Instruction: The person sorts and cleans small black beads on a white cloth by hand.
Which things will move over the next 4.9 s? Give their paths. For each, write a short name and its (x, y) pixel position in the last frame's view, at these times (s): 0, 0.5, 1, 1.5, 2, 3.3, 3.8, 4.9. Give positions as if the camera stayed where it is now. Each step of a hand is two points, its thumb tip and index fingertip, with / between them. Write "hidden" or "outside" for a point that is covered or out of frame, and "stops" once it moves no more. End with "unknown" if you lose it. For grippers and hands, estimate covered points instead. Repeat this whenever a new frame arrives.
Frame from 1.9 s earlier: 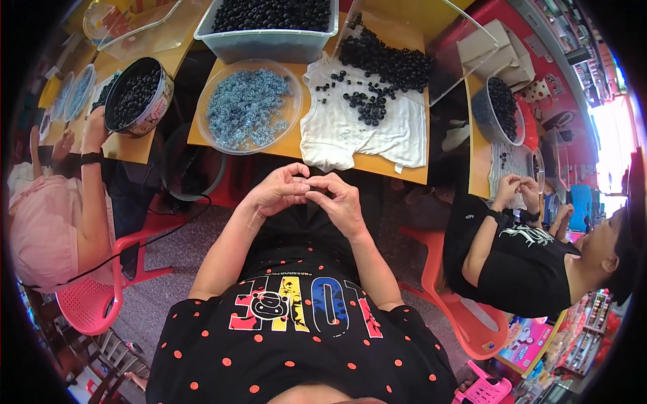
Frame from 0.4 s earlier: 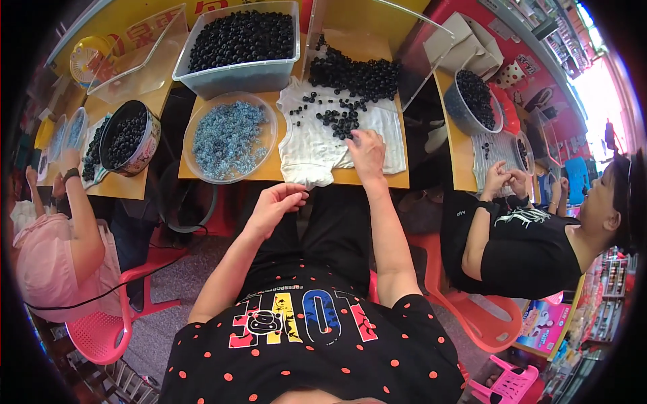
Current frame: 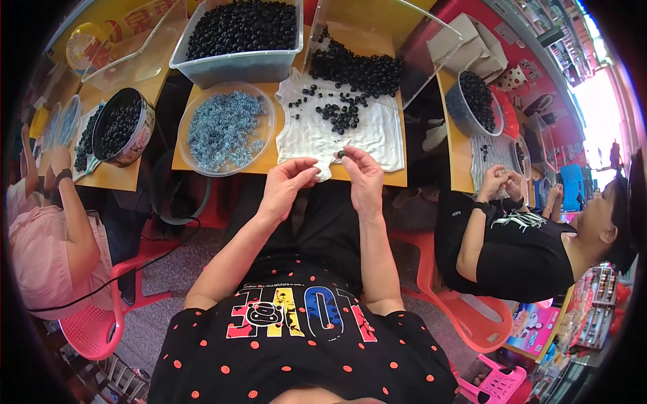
black bead: (341, 155) (309, 174) (300, 169) (286, 172) (289, 170) hidden (283, 184) (286, 175)
small black bead insert: hidden hidden (308, 170) (319, 131) (310, 135) (310, 135) (309, 134) hidden
left hand: (313, 171)/(316, 162) (305, 180)/(306, 171) (296, 173)/(298, 165) (280, 175)/(281, 167) (281, 173)/(285, 165) (285, 189)/(292, 186) (274, 182)/(281, 178) (277, 178)/(281, 170)
right hand: (344, 159)/(344, 148) (315, 176)/(311, 171) (312, 173)/(309, 168) (321, 133)/(323, 128) (317, 154)/(320, 149) (291, 192)/(293, 186) (313, 135)/(315, 128) (291, 184)/(291, 175)

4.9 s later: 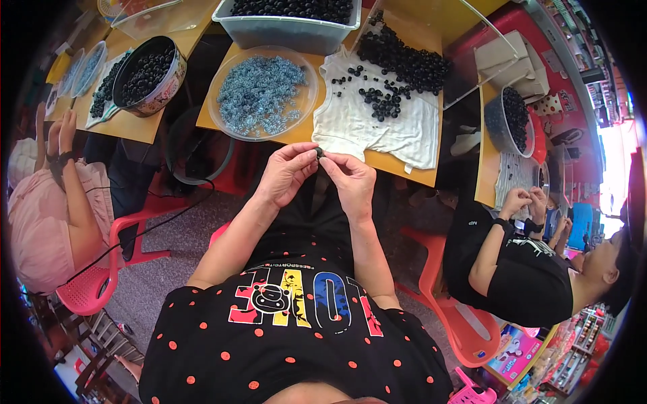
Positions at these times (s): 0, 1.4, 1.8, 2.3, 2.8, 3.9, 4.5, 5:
black bead: (319, 151) (301, 163) hidden hidden hidden hidden hidden hidden
pinch of translucent blue plastic pieces: hidden hidden hidden hidden hidden hidden (242, 65) (350, 106)
left hand: (310, 153)/(315, 145) (292, 158)/(298, 154) (324, 14)/(321, 10) (445, 368)/(459, 374) outside (251, 82)/(257, 67) (243, 73)/(244, 65) (343, 107)/(354, 104)
right hand: (323, 162)/(324, 153) (335, 177)/(331, 163) (362, 168)/(360, 160) (358, 171)/(357, 163) (351, 171)/(349, 165) (357, 168)/(355, 162) (351, 170)/(349, 164) (349, 171)/(347, 163)

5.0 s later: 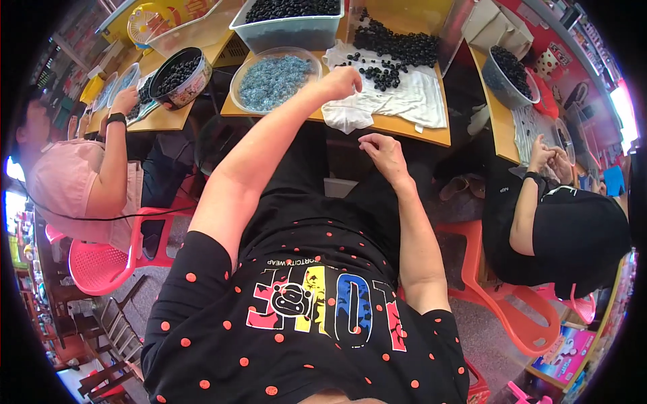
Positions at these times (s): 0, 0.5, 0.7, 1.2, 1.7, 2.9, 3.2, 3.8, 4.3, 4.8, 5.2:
left hand: (349, 90)/(359, 87) (332, 92)/(346, 90) (328, 93)/(343, 93) (333, 93)/(352, 94) (332, 105)/(351, 103) (362, 96)/(365, 92) (360, 89)/(364, 89) stops
right hand: (363, 143)/(362, 138) (361, 143)/(359, 138) (362, 144)/(360, 139) (366, 138)/(364, 133) (377, 135)/(375, 131) (370, 95)/(368, 92) stops

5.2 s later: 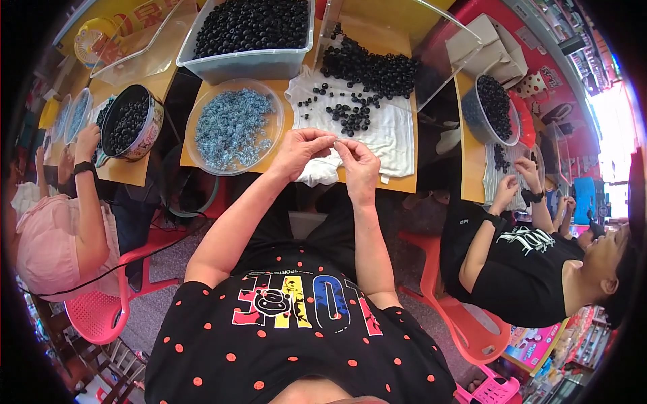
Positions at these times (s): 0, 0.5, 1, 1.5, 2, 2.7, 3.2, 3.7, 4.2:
left hand: (330, 137)/(334, 138) (331, 139)/(334, 139) (329, 143)/(331, 145) (326, 147)/(327, 148) (327, 148)/(331, 148) (329, 156)/(335, 152) (327, 153)/(332, 147) stops
right hand: (338, 144)/(337, 141) (338, 145)/(335, 140) (335, 151)/(340, 145) (335, 153)/(338, 146) (340, 151)/(335, 160) (342, 152)/(331, 165) (336, 153)/(339, 146) (335, 153)/(334, 151) (336, 153)/(337, 151)

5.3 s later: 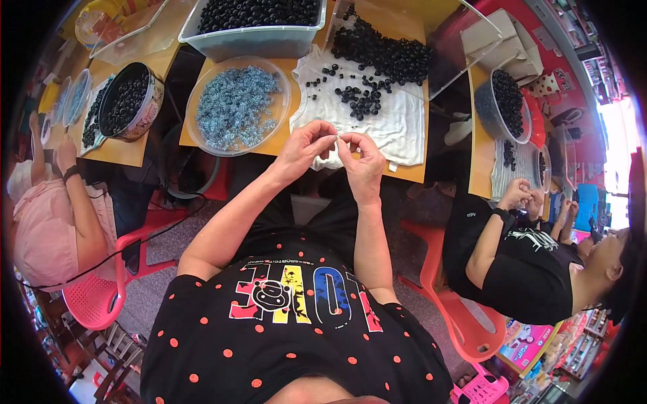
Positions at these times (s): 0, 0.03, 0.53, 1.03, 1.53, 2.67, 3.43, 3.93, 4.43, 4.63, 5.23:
left hand: (334, 138)/(335, 137) (334, 138)/(335, 137) (330, 132)/(330, 145) (335, 103)/(328, 104) (323, 104)/(326, 95) (320, 137)/(324, 127) (314, 142)/(317, 139) (320, 123)/(320, 124) (328, 102)/(332, 96) (320, 107)/(323, 99) (330, 142)/(332, 131)
right hand: (340, 142)/(343, 139) (340, 143)/(343, 139) (337, 148)/(338, 143) (343, 132)/(345, 124) (348, 136)/(351, 132) (330, 135)/(329, 127) (320, 146)/(323, 142) (352, 132)/(356, 126) (339, 124)/(341, 117) (329, 129)/(329, 120) (338, 135)/(337, 132)

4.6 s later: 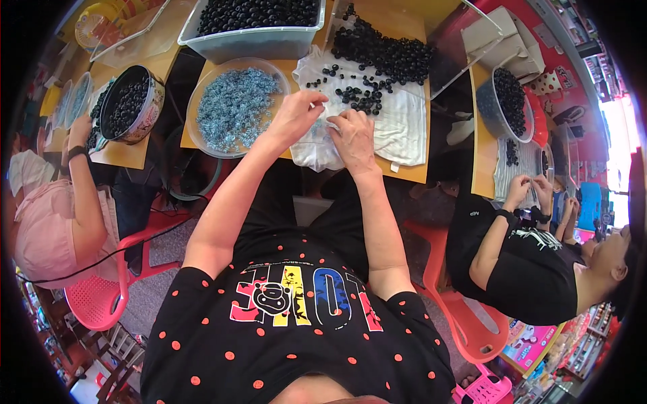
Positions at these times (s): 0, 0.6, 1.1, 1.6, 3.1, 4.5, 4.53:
black bead: hidden hidden hidden hidden (362, 119) (324, 164) (323, 163)
left hand: (321, 108)/(323, 100) (331, 143)/(333, 132) (328, 142)/(332, 136) (323, 139)/(328, 139) (329, 130)/(332, 125) (318, 163)/(325, 159) (317, 162)/(323, 158)
right hand: (330, 130)/(330, 121) (339, 136)/(338, 132) (339, 141)/(334, 138) (334, 145)/(336, 140) (358, 123)/(364, 118) (348, 138)/(350, 131) (345, 138)/(348, 132)

